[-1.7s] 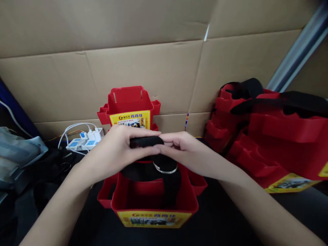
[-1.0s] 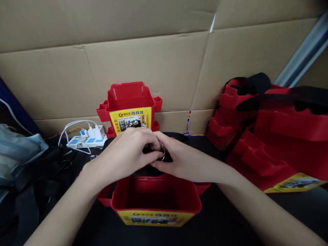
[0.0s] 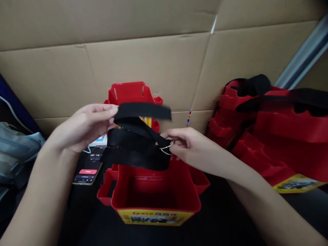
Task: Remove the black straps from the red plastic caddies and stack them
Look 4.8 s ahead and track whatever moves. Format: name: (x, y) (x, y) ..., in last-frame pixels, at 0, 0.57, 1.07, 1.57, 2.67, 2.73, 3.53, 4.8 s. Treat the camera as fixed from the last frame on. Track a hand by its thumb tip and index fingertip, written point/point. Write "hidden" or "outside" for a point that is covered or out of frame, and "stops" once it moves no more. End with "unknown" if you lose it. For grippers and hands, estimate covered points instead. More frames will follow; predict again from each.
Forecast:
red plastic caddy: (155, 190) (155, 190) (155, 190) (155, 190) (155, 190) (155, 190) (154, 179) (147, 168)
black strap with metal rings: (141, 140) (172, 158) (159, 142) (177, 171) (138, 170) (135, 168) hidden (177, 150)
left hand: (120, 109)/(121, 118) (156, 164)/(161, 150) (139, 134)/(135, 142) (121, 113)/(123, 114) (112, 134)/(112, 137) (115, 132)/(116, 134) (144, 141)/(136, 146) (140, 135)/(138, 137)
right hand: (171, 147)/(159, 149) (173, 143)/(169, 146) (192, 148)/(194, 169) (232, 113)/(222, 129) (181, 124)/(177, 125) (180, 124)/(174, 124) unknown

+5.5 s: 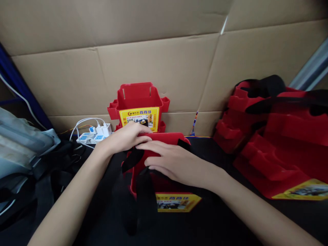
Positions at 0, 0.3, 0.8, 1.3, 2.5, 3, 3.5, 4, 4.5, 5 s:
red plastic caddy: (164, 181) (163, 180) (154, 178) (150, 182) (153, 182) (153, 182) (154, 181) (157, 182) (216, 128) (199, 133)
black strap with metal rings: (145, 184) (136, 180) (182, 166) (188, 168) (167, 170) (172, 170) (189, 150) (220, 172) stops
left hand: (152, 138)/(144, 143) (152, 138)/(146, 142) (139, 143)/(141, 144) (153, 148)/(150, 149) (153, 149)/(150, 149) (153, 148)/(149, 149) (153, 148)/(149, 149) (138, 210)/(141, 205) (203, 144)/(205, 138) (187, 143)/(191, 136)
right hand: (152, 165)/(149, 169) (154, 168)/(152, 175) (176, 129)/(162, 129) (168, 148)/(162, 151) (178, 149)/(170, 153) (181, 140)/(175, 142) (189, 140)/(183, 142) (218, 231)/(199, 194) outside (205, 234)/(191, 236)

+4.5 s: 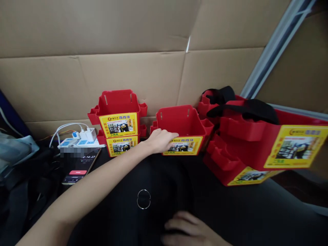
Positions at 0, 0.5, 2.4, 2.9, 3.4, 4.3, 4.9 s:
red plastic caddy: (180, 130) (171, 134) (164, 129) stops
red plastic caddy: (272, 135) (272, 135) hidden (133, 157) (127, 170) (124, 163) (124, 163)
black strap with metal rings: (251, 110) (251, 110) hidden (137, 152) (134, 149) (128, 160) (130, 160)
left hand: (174, 144)/(177, 138) (164, 143)/(167, 137) (53, 153)/(50, 135) (127, 169)/(137, 172) (141, 174)/(146, 169) (105, 122)/(110, 120) (128, 140)/(129, 137)
right hand: outside/(159, 233) (171, 219)/(160, 222) unknown

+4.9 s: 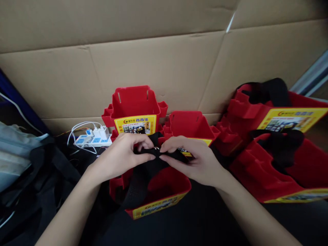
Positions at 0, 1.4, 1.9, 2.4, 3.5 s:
black strap with metal rings: (146, 164) (152, 168) (167, 128) (152, 150) (168, 155)
left hand: (153, 154)/(153, 149) (165, 153)/(156, 145) (166, 150)/(147, 155) (154, 164)/(162, 153) (101, 133)/(104, 126)
right hand: (163, 156)/(163, 148) (168, 146)/(158, 148) (196, 119)/(190, 117) (162, 149)/(155, 145) (205, 170)/(203, 167)

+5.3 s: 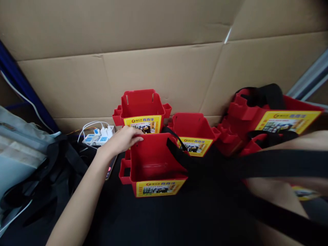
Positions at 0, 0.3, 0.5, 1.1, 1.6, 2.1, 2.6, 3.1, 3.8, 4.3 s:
red plastic caddy: (155, 166) (155, 169) (156, 168) (157, 175) (154, 176) (155, 177) (155, 177) (155, 178) (158, 182) (208, 154)
black strap with metal rings: hidden (176, 142) (178, 163) (177, 172) (181, 161) (155, 167) (159, 158) (151, 163) (191, 162) hidden
left hand: (142, 138)/(143, 139) (141, 139)/(143, 140) (141, 141)/(141, 144) (148, 150)/(155, 148) (147, 150)/(150, 151) (147, 149)/(150, 150) (148, 150)/(153, 151) (149, 150)/(153, 150) (152, 156)/(157, 143) (211, 191)/(199, 200)

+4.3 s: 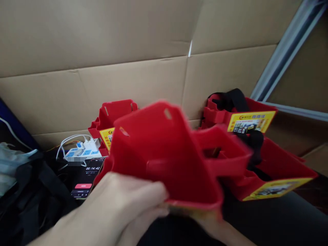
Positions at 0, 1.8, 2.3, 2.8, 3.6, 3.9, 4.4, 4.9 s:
red plastic caddy: (164, 164) (173, 118) stops
red plastic caddy: (269, 171) (269, 171) (228, 181) (152, 199) (135, 194) stops
black strap with metal rings: (254, 147) (254, 147) (226, 154) (152, 174) (142, 166) (143, 164) (123, 167) (136, 158)
left hand: (161, 204)/(156, 214) (148, 231)/(173, 216) unknown

